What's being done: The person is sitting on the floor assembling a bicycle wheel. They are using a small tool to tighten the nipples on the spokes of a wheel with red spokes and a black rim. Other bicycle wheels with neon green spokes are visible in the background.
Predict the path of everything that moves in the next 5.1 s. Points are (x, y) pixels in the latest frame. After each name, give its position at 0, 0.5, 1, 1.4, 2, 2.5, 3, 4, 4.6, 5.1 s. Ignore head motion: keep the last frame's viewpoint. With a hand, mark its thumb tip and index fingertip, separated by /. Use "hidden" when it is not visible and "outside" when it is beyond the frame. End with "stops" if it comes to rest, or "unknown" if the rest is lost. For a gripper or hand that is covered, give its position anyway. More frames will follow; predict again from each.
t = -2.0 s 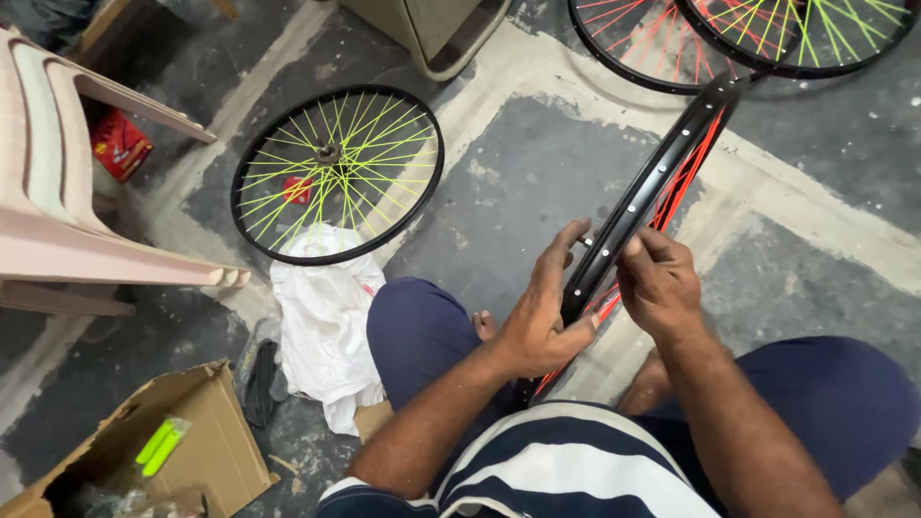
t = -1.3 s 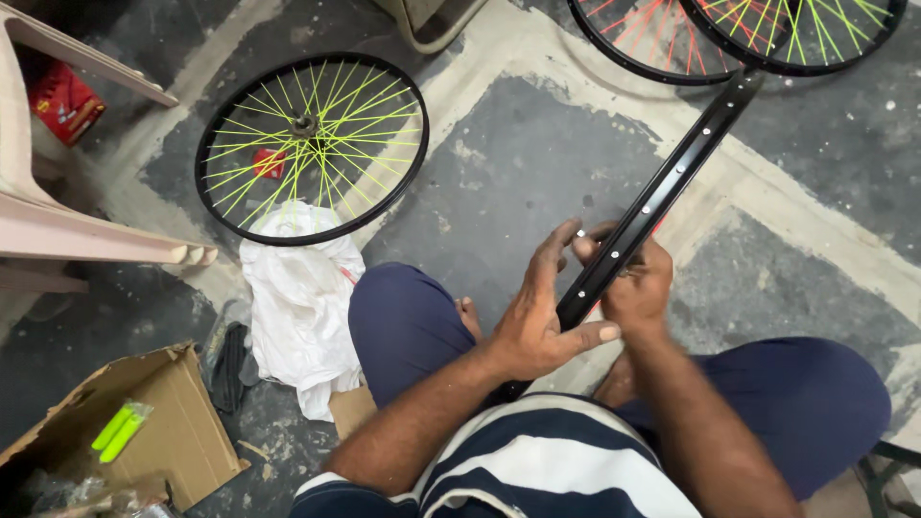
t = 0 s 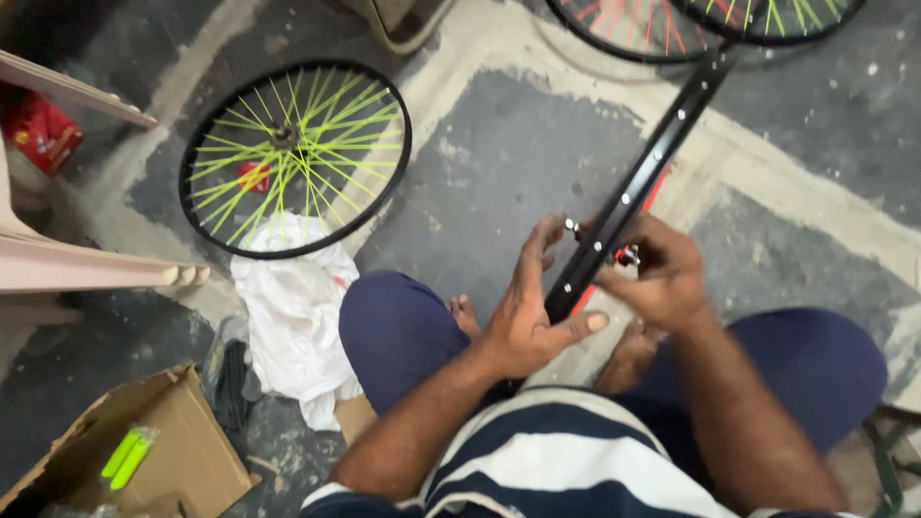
black bicycle wheel with red spokes: (616, 219) (623, 213) (622, 223) (619, 216) (622, 218) (626, 219) (628, 216) (628, 220) (635, 233) (630, 231)
left hand: (599, 323)/(543, 218) (605, 323)/(551, 217) (603, 326)/(546, 227) (599, 321)/(549, 222) (601, 321)/(559, 227) (601, 317)/(564, 226) (597, 286)/(595, 232) (611, 280)/(613, 220) (624, 301)/(588, 218) (622, 294)/(575, 210)
right hand: (594, 273)/(603, 253) (584, 255)/(596, 229) (613, 271)/(586, 241) (608, 279)/(609, 248) (589, 274)/(569, 249) (613, 267)/(587, 235) (613, 224)/(604, 215) (594, 245)/(587, 224) (617, 252)/(638, 212) (604, 231)/(634, 229)

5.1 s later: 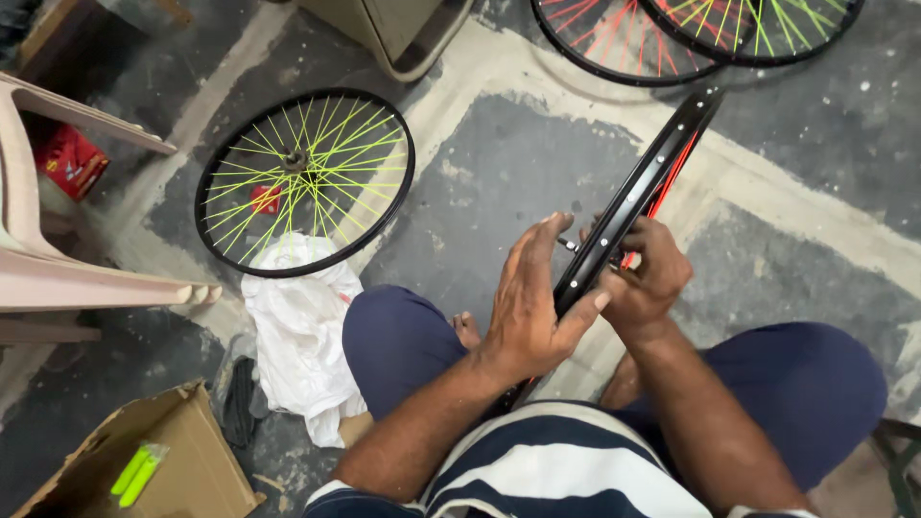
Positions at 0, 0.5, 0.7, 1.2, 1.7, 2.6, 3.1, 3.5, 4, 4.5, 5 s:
left hand: (602, 298)/(553, 218) (607, 303)/(554, 209) (608, 311)/(559, 218) (603, 301)/(575, 222) (609, 309)/(583, 223) (604, 299)/(572, 217) (605, 306)/(610, 242) (606, 306)/(610, 244) (594, 296)/(594, 237) (626, 265)/(576, 165) (568, 321)/(567, 232)
right hand: (587, 242)/(615, 238) (609, 258)/(619, 229) (608, 271)/(586, 238) (603, 260)/(594, 229) (626, 263)/(602, 225) (606, 264)/(594, 235) (630, 261)/(618, 225) (605, 256)/(609, 229) (613, 272)/(590, 242) (620, 232)/(615, 225) (598, 269)/(602, 253)

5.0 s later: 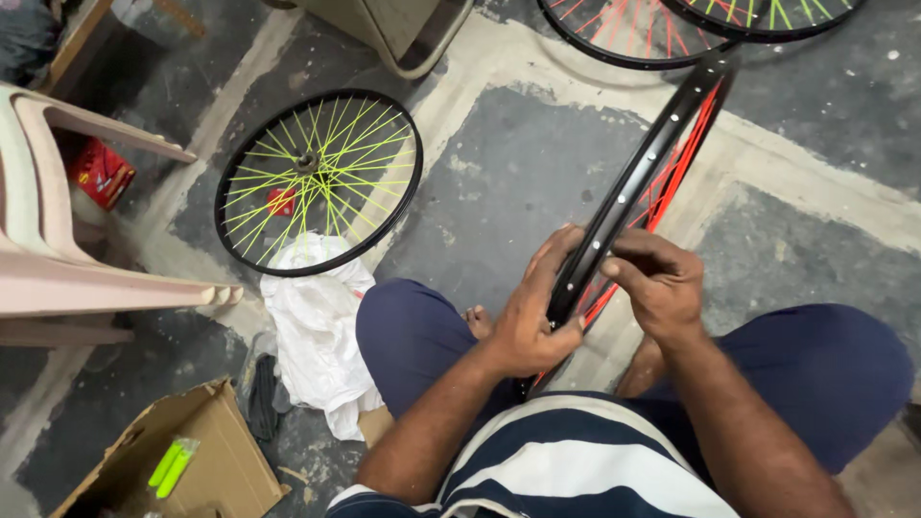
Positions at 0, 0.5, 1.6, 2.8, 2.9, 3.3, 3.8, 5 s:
left hand: (575, 317)/(572, 228) (602, 296)/(590, 244) (605, 306)/(536, 214) (612, 306)/(568, 227) (612, 304)/(575, 229) (614, 306)/(573, 227) (611, 304)/(584, 233) (608, 301)/(601, 250)
right hand: (609, 264)/(612, 248) (616, 272)/(622, 244) (602, 273)/(586, 249) (586, 250)/(604, 249) (597, 270)/(606, 243) (611, 275)/(614, 247) (583, 264)/(589, 233) (605, 267)/(626, 248)

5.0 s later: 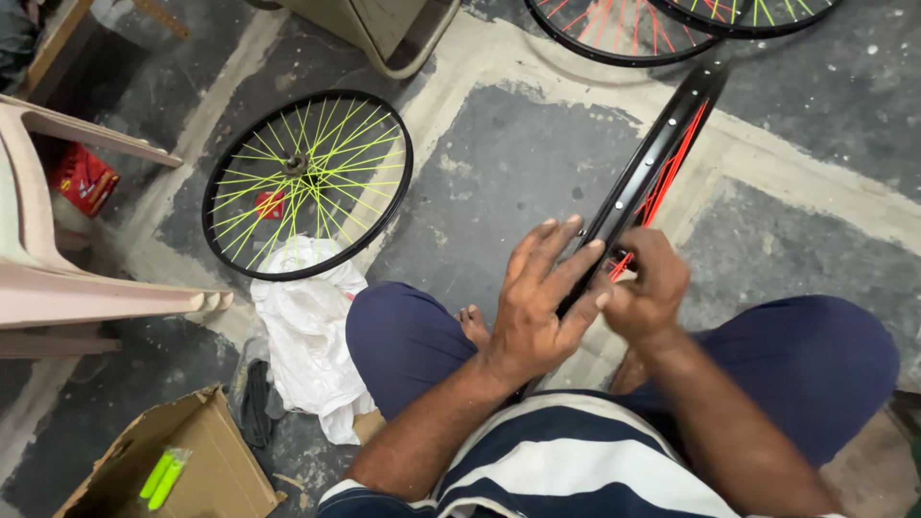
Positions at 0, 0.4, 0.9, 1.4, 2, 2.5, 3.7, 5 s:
black bicycle wheel with red spokes: (623, 223) (621, 226) (615, 219) (612, 217) (602, 219) (608, 213) (627, 232) (627, 227)
small metal spoke key: hidden hidden hidden (595, 262) hidden hidden (632, 204) (611, 252)
left hand: (603, 295)/(594, 244) (608, 305)/(555, 225) (597, 295)/(554, 228) (592, 311)/(556, 238) (531, 265)/(542, 222) (532, 268)/(536, 228) (571, 320)/(569, 273) (598, 298)/(597, 248)
right hand: (597, 262)/(618, 242) (601, 269)/(613, 236) (614, 236)/(591, 217) (583, 264)/(590, 245) (589, 267)/(579, 221) (584, 277)/(575, 216) (633, 218)/(641, 200) (592, 257)/(606, 230)

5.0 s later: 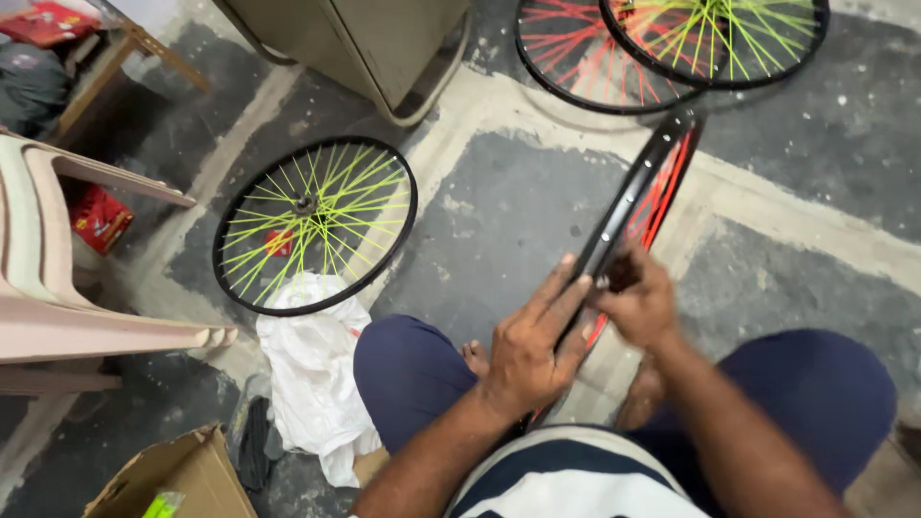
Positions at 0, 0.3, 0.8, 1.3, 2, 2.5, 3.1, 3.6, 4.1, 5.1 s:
left hand: (585, 327)/(583, 279) (585, 323)/(582, 280) (587, 325)/(562, 267) (586, 320)/(553, 259) (591, 323)/(562, 262) (583, 322)/(568, 271) (588, 331)/(585, 283) (601, 275)/(572, 202) (577, 324)/(570, 270) (594, 315)/(563, 251)
right hand: (583, 288)/(596, 262) (601, 301)/(582, 283) (588, 303)/(594, 266) (593, 285)/(596, 278) (589, 293)/(596, 275) (596, 303)/(572, 286) (610, 305)/(584, 272) (586, 281)/(597, 252) (599, 277)/(589, 258) (596, 290)/(606, 271)

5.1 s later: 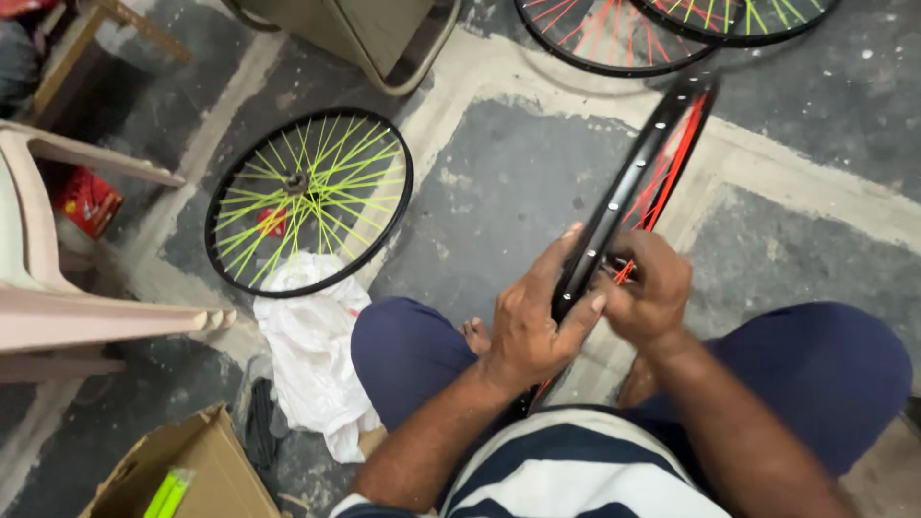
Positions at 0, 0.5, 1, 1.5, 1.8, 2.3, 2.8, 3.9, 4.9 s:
left hand: (601, 297)/(567, 230) (591, 300)/(558, 236) (592, 295)/(559, 231) (600, 293)/(566, 230) (599, 294)/(570, 232) (596, 297)/(586, 252) (596, 296)/(574, 241) (602, 298)/(574, 234) (593, 290)/(571, 234)
right hand: (602, 268)/(612, 248) (578, 277)/(565, 251) (605, 286)/(607, 260) (599, 269)/(600, 238) (579, 262)/(583, 233) (576, 260)/(608, 266) (608, 286)/(593, 252) (595, 254)/(620, 249) (599, 278)/(586, 244)

